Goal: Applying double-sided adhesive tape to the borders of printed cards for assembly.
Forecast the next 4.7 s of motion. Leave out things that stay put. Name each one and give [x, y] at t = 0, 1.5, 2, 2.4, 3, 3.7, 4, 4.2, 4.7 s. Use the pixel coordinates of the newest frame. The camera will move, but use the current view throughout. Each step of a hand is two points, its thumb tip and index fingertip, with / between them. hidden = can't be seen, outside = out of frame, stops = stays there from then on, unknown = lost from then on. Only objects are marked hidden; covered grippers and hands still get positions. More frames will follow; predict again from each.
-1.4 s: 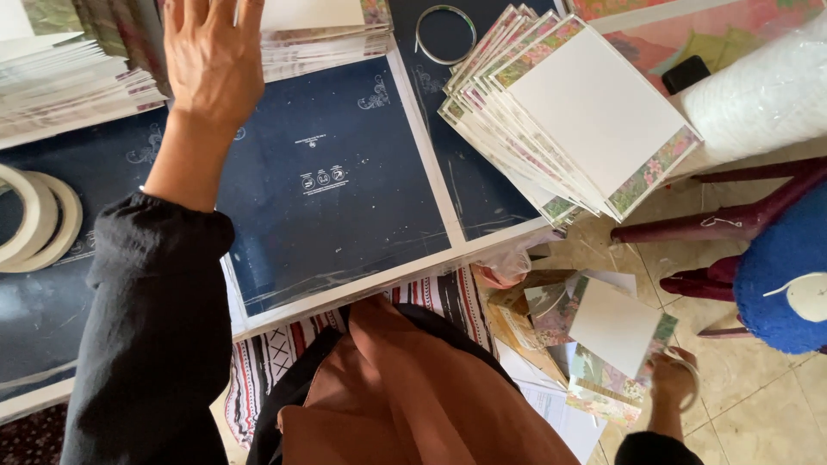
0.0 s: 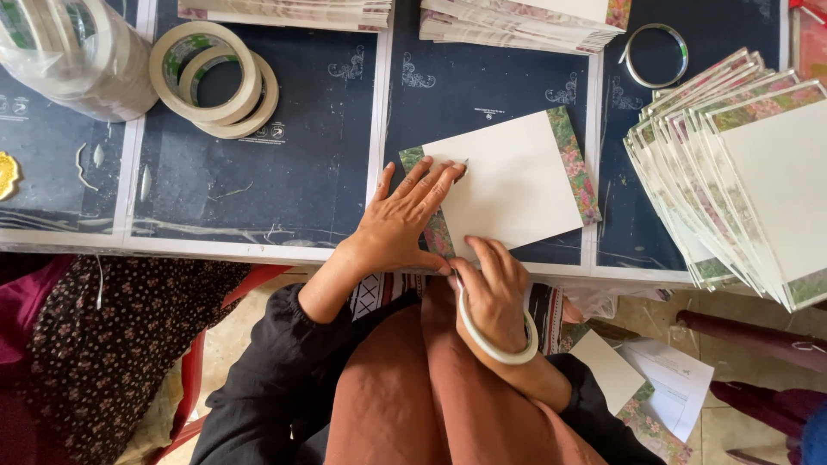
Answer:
thin white double-sided tape roll: [498, 323] [513, 307] [525, 283] [594, 222] [496, 314] [499, 288] [588, 193] [602, 165] [533, 302]
white card with floral borders: [501, 183] [465, 148] [463, 145] [458, 149] [470, 157] [465, 156] [461, 158] [460, 158] [473, 161]
left hand: [449, 281]/[455, 167] [462, 234]/[473, 176] [476, 254]/[471, 174] [479, 252]/[472, 177] [428, 213]/[438, 173] [452, 259]/[436, 190] [450, 261]/[439, 189] [450, 260]/[441, 194] [413, 191]/[419, 151]
right hand: [452, 274]/[453, 260] [464, 265]/[485, 251] [496, 237]/[488, 237] [549, 190]/[550, 184] [443, 283]/[464, 266] [461, 242]/[458, 246] [529, 174]/[533, 175] [548, 142]/[550, 143] [491, 252]/[508, 255]

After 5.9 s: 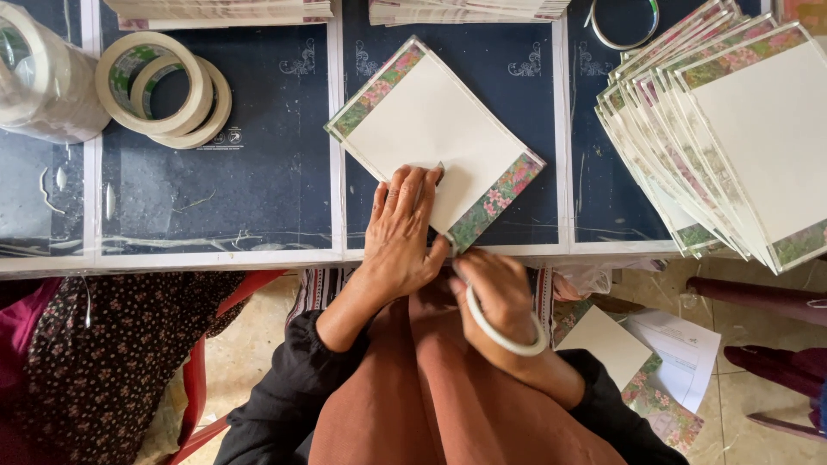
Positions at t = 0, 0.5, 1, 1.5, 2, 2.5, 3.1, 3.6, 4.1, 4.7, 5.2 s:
thin white double-sided tape roll: [505, 319] [515, 298] [526, 274] [589, 207] [565, 281] [701, 367] outside [501, 280] [467, 294] [591, 212] [479, 288]
white card with floral borders: [435, 145] [438, 145] [437, 145] [440, 146] [440, 143] [577, 227] [766, 138] stops
white card with floral borders: outside outside outside outside outside outside outside [463, 155] [456, 157] [450, 159] [437, 138]
left hand: [442, 242]/[436, 170] [444, 253]/[439, 172] [454, 253]/[438, 173] [472, 246]/[505, 189] [505, 191]/[518, 153] [425, 76]/[431, 14] [446, 23]/outside [424, 212]/[432, 151] [412, 259]/[412, 169] [412, 252]/[416, 166] [431, 222]/[445, 172]
right hand: [456, 276]/[457, 260] [466, 254]/[470, 247] [483, 227]/[484, 225] [538, 176]/[548, 172] [530, 231]/[530, 227] [646, 300]/[690, 294] outside [454, 250]/[445, 240] [418, 254]/[429, 232] [550, 174]/[556, 169] [416, 264]/[439, 242]

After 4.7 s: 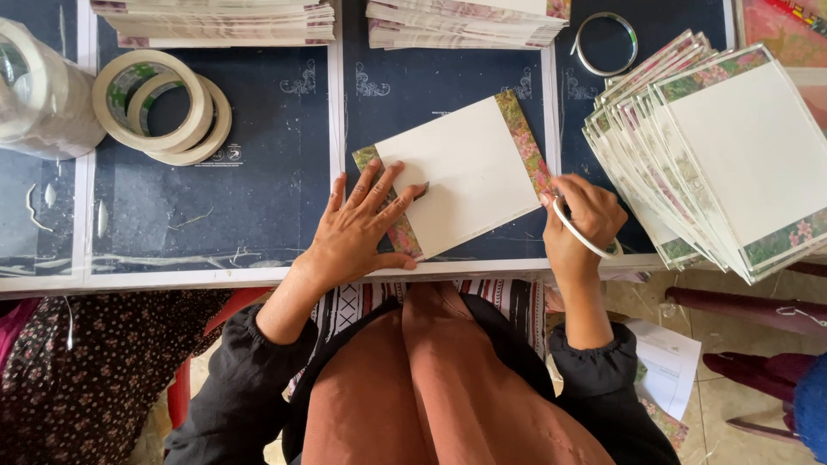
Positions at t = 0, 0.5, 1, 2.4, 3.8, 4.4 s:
thin white double-sided tape roll: [583, 229] [482, 302] [494, 283] [482, 281] [494, 295] [540, 237]
white card with floral borders: [452, 178] [439, 158] [440, 158] [443, 164] [414, 161] [411, 162]
left hand: [413, 268]/[417, 185] [432, 239]/[445, 190] [444, 260]/[442, 196] [435, 261]/[420, 192] [425, 261]/[432, 195] [432, 263]/[429, 194]
right hand: [544, 192]/[549, 188] [419, 280]/[442, 258] [451, 245]/[452, 243] [439, 245]/[437, 245] [444, 261]/[448, 256] [495, 209]/[496, 205]

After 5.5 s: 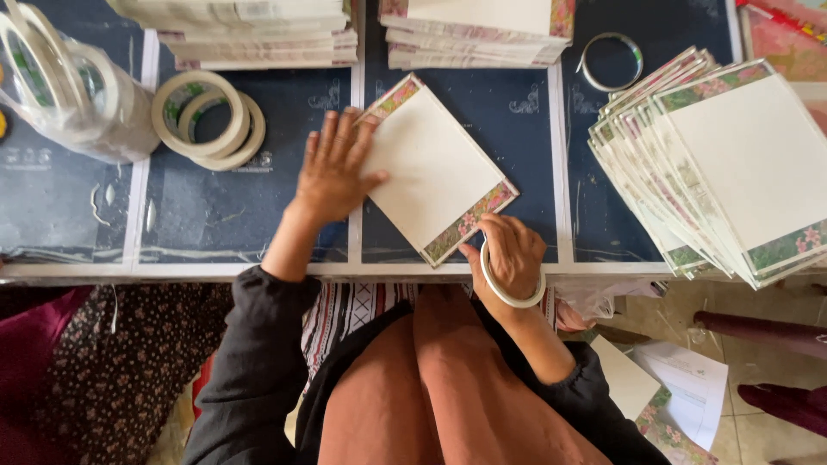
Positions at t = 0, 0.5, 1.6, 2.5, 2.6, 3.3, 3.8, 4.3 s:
thin white double-sided tape roll: [512, 271] [638, 351] [517, 283] [582, 249] [602, 241] [482, 294] [494, 279] [564, 236]
white card with floral borders: [429, 171] [540, 246] [723, 161] stops
white card with floral borders: [478, 14] [478, 14] [466, 170] [458, 172] [458, 170] [440, 156] stops
left hand: [394, 179]/[381, 120] [454, 202]/[447, 142] [444, 223]/[457, 173] [412, 264]/[419, 181] [414, 264]/[420, 182] [426, 213]/[439, 169] [444, 260]/[446, 201] [446, 259]/[447, 202]
right hand: [457, 244]/[480, 224] [583, 310]/[630, 303] [474, 257]/[470, 244] [524, 223]/[530, 219] [546, 208]/[552, 208] [425, 272]/[450, 250] [453, 244]/[455, 241] [524, 203]/[524, 201]

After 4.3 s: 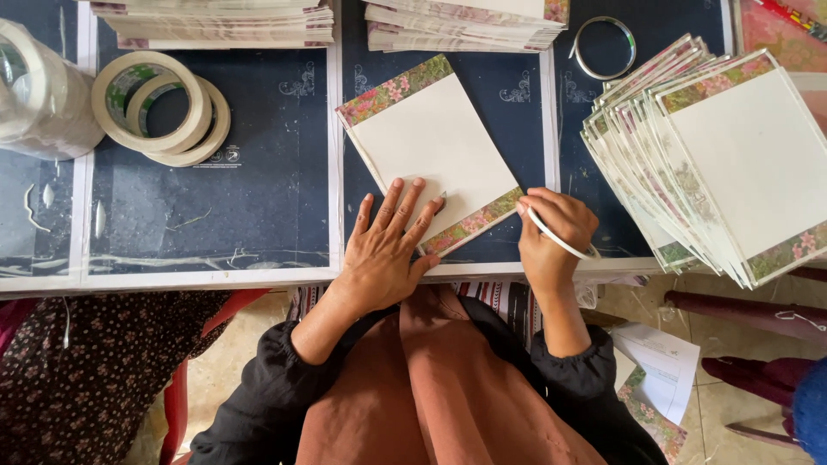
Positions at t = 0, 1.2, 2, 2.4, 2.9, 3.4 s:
thin white double-sided tape roll: [562, 235] [472, 295] [586, 200] [519, 285] [491, 284] [558, 218]
white card with floral borders: [433, 158] [439, 175] [437, 177] [427, 148] [423, 155] [419, 156]
left hand: [439, 261]/[440, 200] [415, 278]/[424, 208] [424, 279]/[426, 203] [375, 192]/[383, 139] [435, 260]/[438, 193] [441, 259]/[439, 192]
right hand: [520, 200]/[520, 198] [429, 258]/[429, 260] [536, 170]/[540, 170] [471, 243]/[477, 240] [453, 248]/[452, 244] [515, 187]/[513, 187]

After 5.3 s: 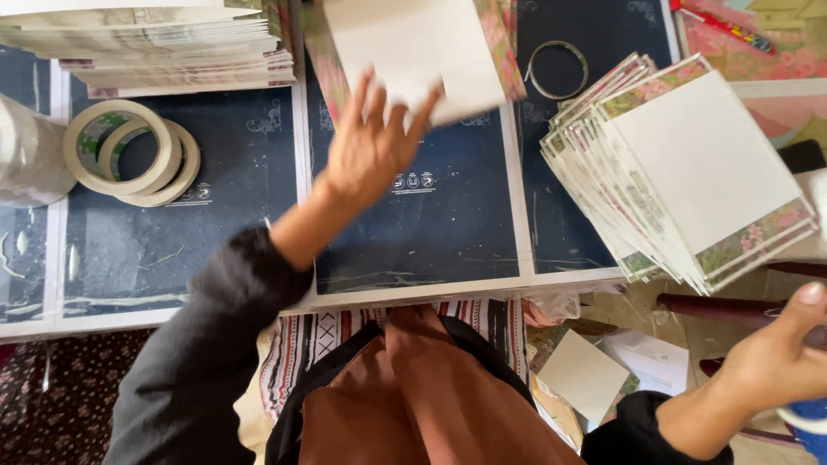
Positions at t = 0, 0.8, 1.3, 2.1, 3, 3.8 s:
thin white double-sided tape roll: [805, 413] [435, 294] [532, 250] [492, 281] [457, 312] [523, 212]
white card with floral borders: [416, 54] [432, 175] [433, 181] [401, 167] [383, 176] [379, 178]
left hand: [396, 112]/[441, 88] [388, 272]/[383, 190] [388, 282]/[390, 187] [394, 222]/[402, 178] [403, 262]/[405, 200] [412, 273]/[404, 201]
right hand: [809, 293]/[826, 302] [393, 278]/[385, 265] [483, 226]/[485, 220] [441, 251]/[456, 240] [404, 287]/[413, 269] [473, 194]/[475, 194]

